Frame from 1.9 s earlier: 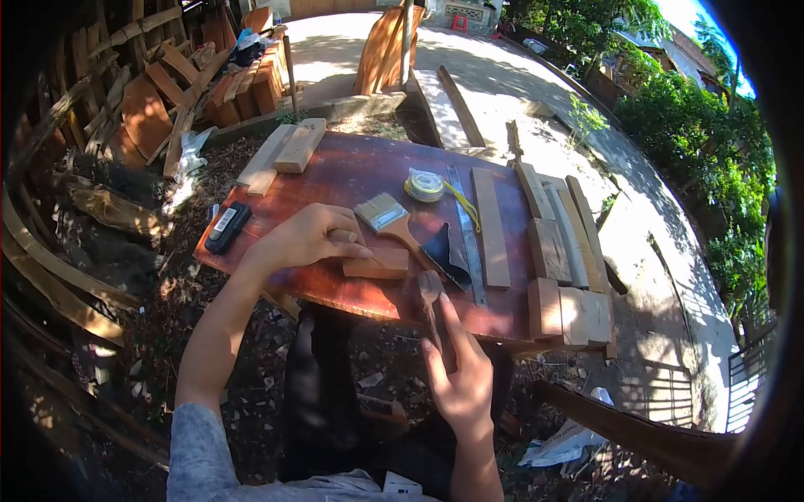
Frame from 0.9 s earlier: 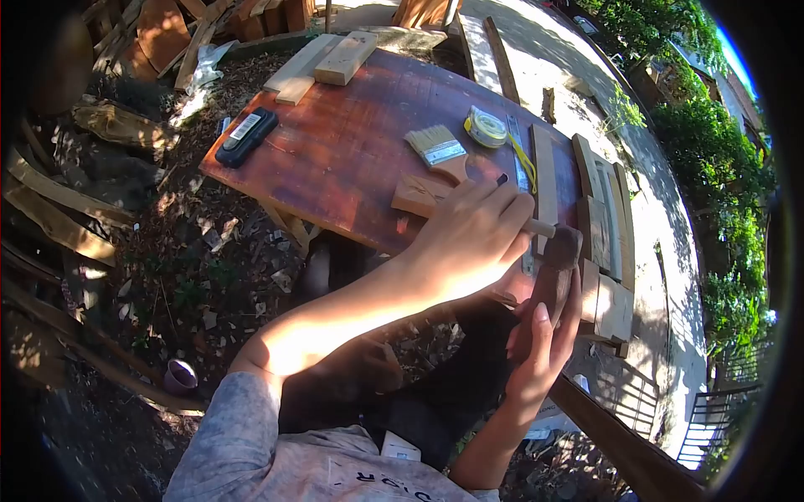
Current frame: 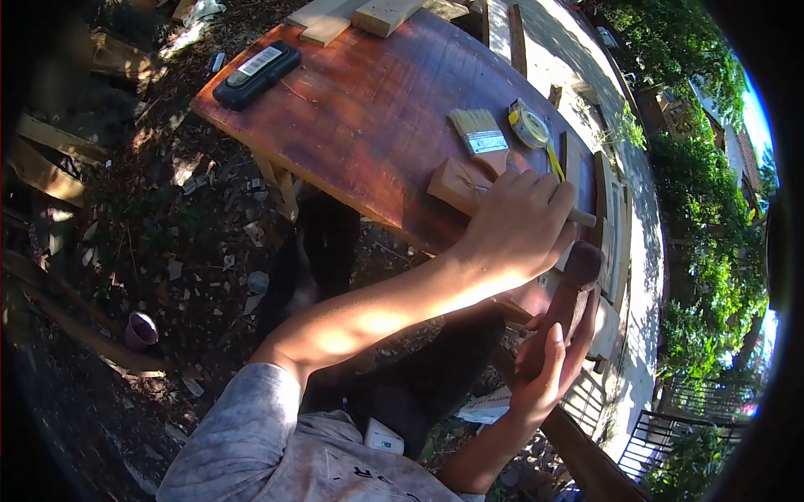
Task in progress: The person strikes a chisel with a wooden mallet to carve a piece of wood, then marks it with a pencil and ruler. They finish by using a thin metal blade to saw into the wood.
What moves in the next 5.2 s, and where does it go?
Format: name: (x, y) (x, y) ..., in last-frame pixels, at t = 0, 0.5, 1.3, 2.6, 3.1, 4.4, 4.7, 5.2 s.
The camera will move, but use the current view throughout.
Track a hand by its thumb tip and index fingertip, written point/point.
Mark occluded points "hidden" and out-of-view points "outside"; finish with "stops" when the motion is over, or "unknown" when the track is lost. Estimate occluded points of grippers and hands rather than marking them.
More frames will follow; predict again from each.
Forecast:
dark wooden mallet: (565, 301) (568, 301) (675, 266) (598, 267) (638, 287) (614, 320) (610, 304) (522, 269)
wooden-handled chisel: (543, 205) (540, 200) (546, 190) (532, 196) (524, 192) (507, 184) (502, 183) (488, 173)
left hand: (564, 224)/(558, 207) (567, 222)/(555, 197) (574, 205)/(551, 186) (552, 200)/(542, 193) (542, 202)/(529, 192) (518, 192)/(519, 181) (512, 187)/(515, 175) (508, 182)/(506, 177)
right hand: (562, 326)/(590, 291) (565, 328)/(602, 292) (676, 273)/(671, 249) (602, 289)/(586, 270) (641, 305)/(629, 276) (615, 326)/(612, 296) (601, 311)/(595, 280) (507, 297)/(500, 273)

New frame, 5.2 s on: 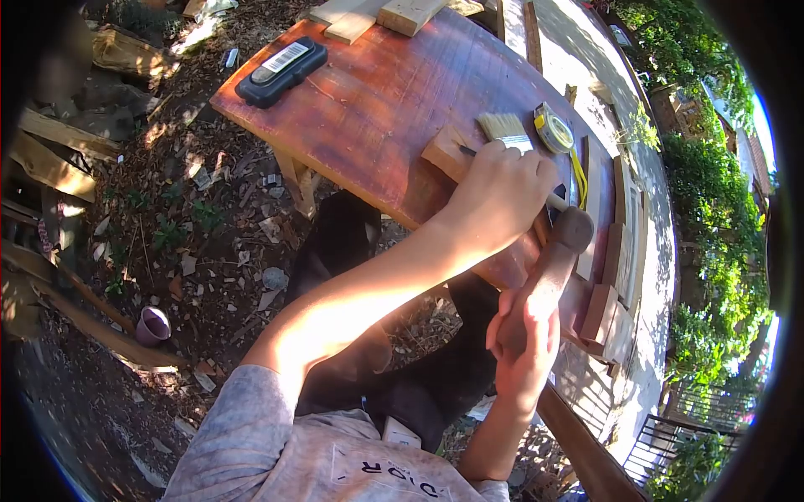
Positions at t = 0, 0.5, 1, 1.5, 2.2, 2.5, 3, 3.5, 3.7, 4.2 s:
dark wooden mallet: (549, 276) (559, 291) (587, 305) (570, 296) (567, 292) (562, 288) (587, 309) (596, 319) (593, 319) (594, 331)
wooden-handled chisel: (518, 179) (509, 176) (518, 117) (418, 143) (488, 187) (455, 196) (471, 205) (495, 217) (511, 226) (566, 268)
small notched wood block: (454, 154) (454, 154) (454, 154) (453, 142) (491, 185) (473, 202) (470, 208) (488, 210) (496, 209) (475, 197)
left hand: (538, 189)/(535, 185) (528, 192)/(527, 177) (553, 118)/(523, 113) (442, 186)/(445, 117) (481, 203)/(533, 178) (458, 222)/(491, 184) (483, 240)/(485, 183) (514, 248)/(515, 212) (530, 249)/(529, 215) (578, 290)/(582, 263)
right hand: (535, 304)/(528, 280) (544, 317)/(538, 285) (584, 327)/(572, 295) (569, 323)/(562, 289) (564, 315)/(546, 291) (553, 313)/(557, 276) (579, 333)/(582, 296) (584, 340)/(581, 314) (583, 342)/(579, 317) (588, 355)/(586, 317)

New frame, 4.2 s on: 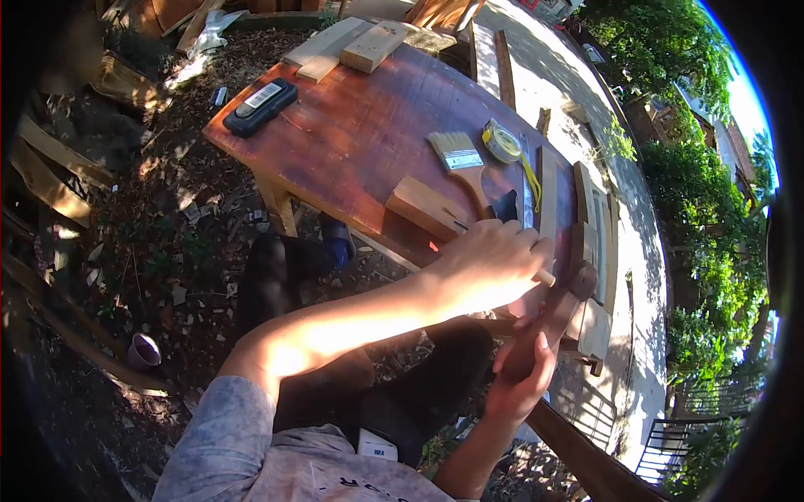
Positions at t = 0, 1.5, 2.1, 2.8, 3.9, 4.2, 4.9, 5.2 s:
dark wooden mallet: (553, 316) (626, 338) (664, 337) (648, 336) (571, 303) (579, 315) (552, 297) (548, 302)
wooden-handled chisel: (515, 260) (521, 234) (519, 228) (514, 226) (501, 224) (498, 222) (490, 215) (481, 211)
left hand: (531, 279)/(531, 252) (550, 254)/(538, 232) (553, 237)/(534, 221) (544, 229)/(527, 216) (520, 224)/(516, 214) (514, 226)/(507, 218) (506, 221)/(496, 212) (499, 214)/(495, 205)
right hand: (549, 339)/(545, 305) (616, 356)/(630, 315) (641, 341)/(652, 305) (643, 350)/(640, 310) (562, 322)/(552, 293) (574, 325)/(562, 289) (543, 314)/(531, 291) (539, 314)/(524, 287)

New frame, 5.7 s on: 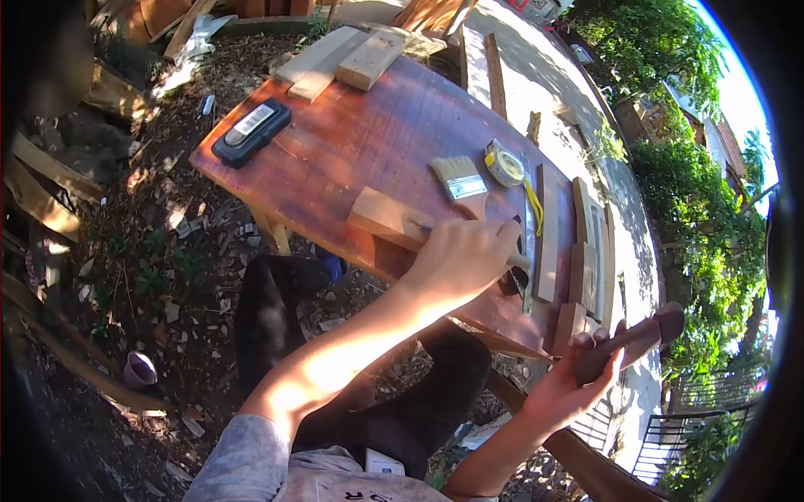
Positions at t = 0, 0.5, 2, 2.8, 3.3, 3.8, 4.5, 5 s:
dark wooden mallet: (631, 344) (597, 346) (591, 350) (496, 326) (525, 319) (589, 333) (538, 300) (559, 330)
wooden-handled chisel: (481, 248) (471, 246) (463, 241) (456, 235) (464, 230) (463, 224) (453, 215) (448, 212)
left hand: (509, 256)/(497, 243) (503, 260)/(494, 242) (495, 254)/(489, 237) (492, 251)/(489, 235) (489, 245)/(476, 231) (487, 241)/(474, 227) (476, 231)/(461, 214) (466, 224)/(458, 206)
right hand: (623, 356)/(620, 330) (589, 361)/(583, 327) (580, 371)/(570, 337) (478, 358)/(472, 329) (511, 354)/(510, 311) (570, 350)/(551, 319) (526, 332)/(508, 299) (537, 334)/(522, 301)

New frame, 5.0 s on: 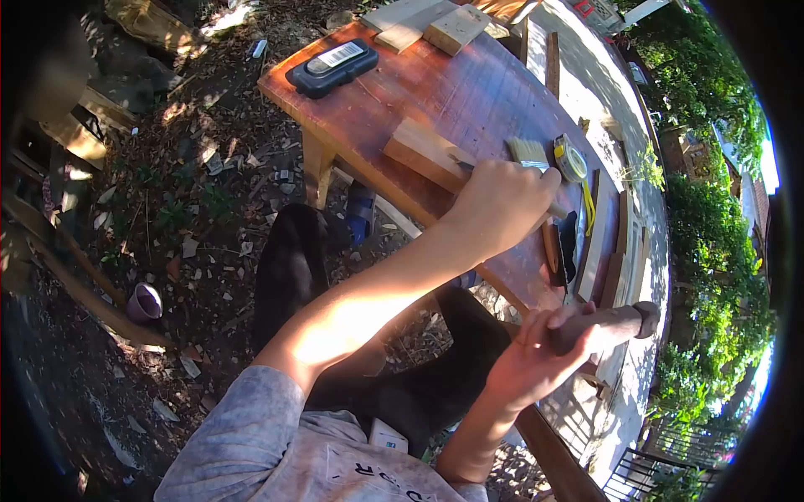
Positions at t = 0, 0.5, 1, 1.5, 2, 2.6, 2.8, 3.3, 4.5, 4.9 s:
dark wooden mallet: (603, 329) (580, 302) (565, 276) (578, 264) (582, 254) stops
wooden-handled chisel: (519, 192) (510, 187) (512, 207) (525, 203) (530, 212) (523, 207) stops
small notched wood block: (430, 154) (430, 154) (430, 154) (430, 154) (430, 154) (430, 154) (442, 163) (450, 186) (483, 208) (483, 209)
thin metal saw blade: (580, 233) (580, 233) (580, 233) (580, 233) (580, 233) (580, 233) (580, 233) (580, 233) (592, 204) (590, 190)
left hand: (539, 207)/(535, 188) (528, 200)/(533, 182) (537, 251)/(543, 223) (539, 250)/(560, 227) (537, 241)/(566, 219) (442, 190)/(444, 120) (439, 190)/(435, 129) (438, 207)/(437, 166) (474, 226)/(470, 184) (471, 225)/(462, 179)
right hand: (587, 327)/(576, 293) (567, 317)/(554, 282) (550, 308)/(568, 295) (598, 285)/(611, 283) (590, 275)/(608, 267) (581, 278)/(602, 268) (572, 278)/(582, 270) (618, 282)/(624, 276) (585, 178)/(601, 189) (590, 182)/(596, 193)

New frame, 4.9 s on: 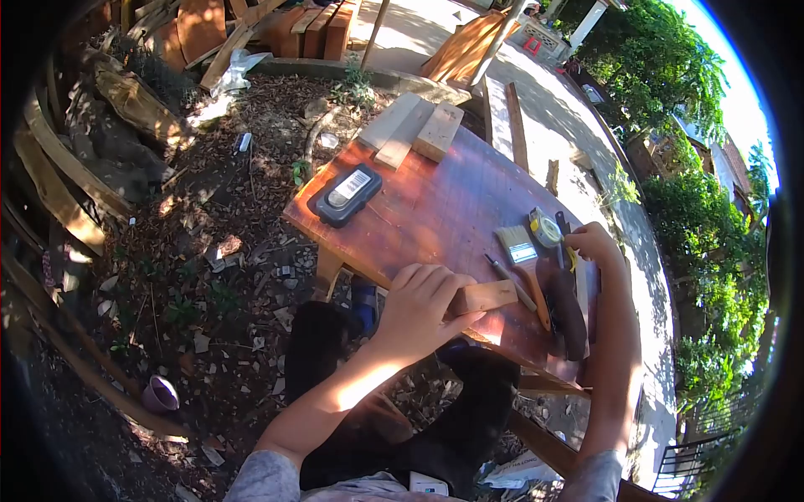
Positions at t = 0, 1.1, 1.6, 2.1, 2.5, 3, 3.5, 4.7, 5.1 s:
thin metal saw blade: (567, 248) (704, 331) (679, 312) (597, 240) (557, 247) (594, 286) (553, 295) (543, 290) (517, 305)
left hand: (478, 315)/(467, 282) (483, 318)/(480, 290) (484, 320)/(480, 289) (482, 319)/(483, 274) (492, 321)/(492, 284) (468, 328)/(505, 309) (475, 332)/(487, 300) (488, 332)/(489, 301) (488, 334)/(490, 302)
right hand: (566, 241)/(573, 248) (702, 294)/(696, 292) (669, 279)/(663, 284) (555, 303)/(557, 294) (560, 323)/(548, 321) (544, 369)/(534, 377) (521, 378)/(500, 388) (502, 365)/(479, 375) (478, 380)/(460, 387)

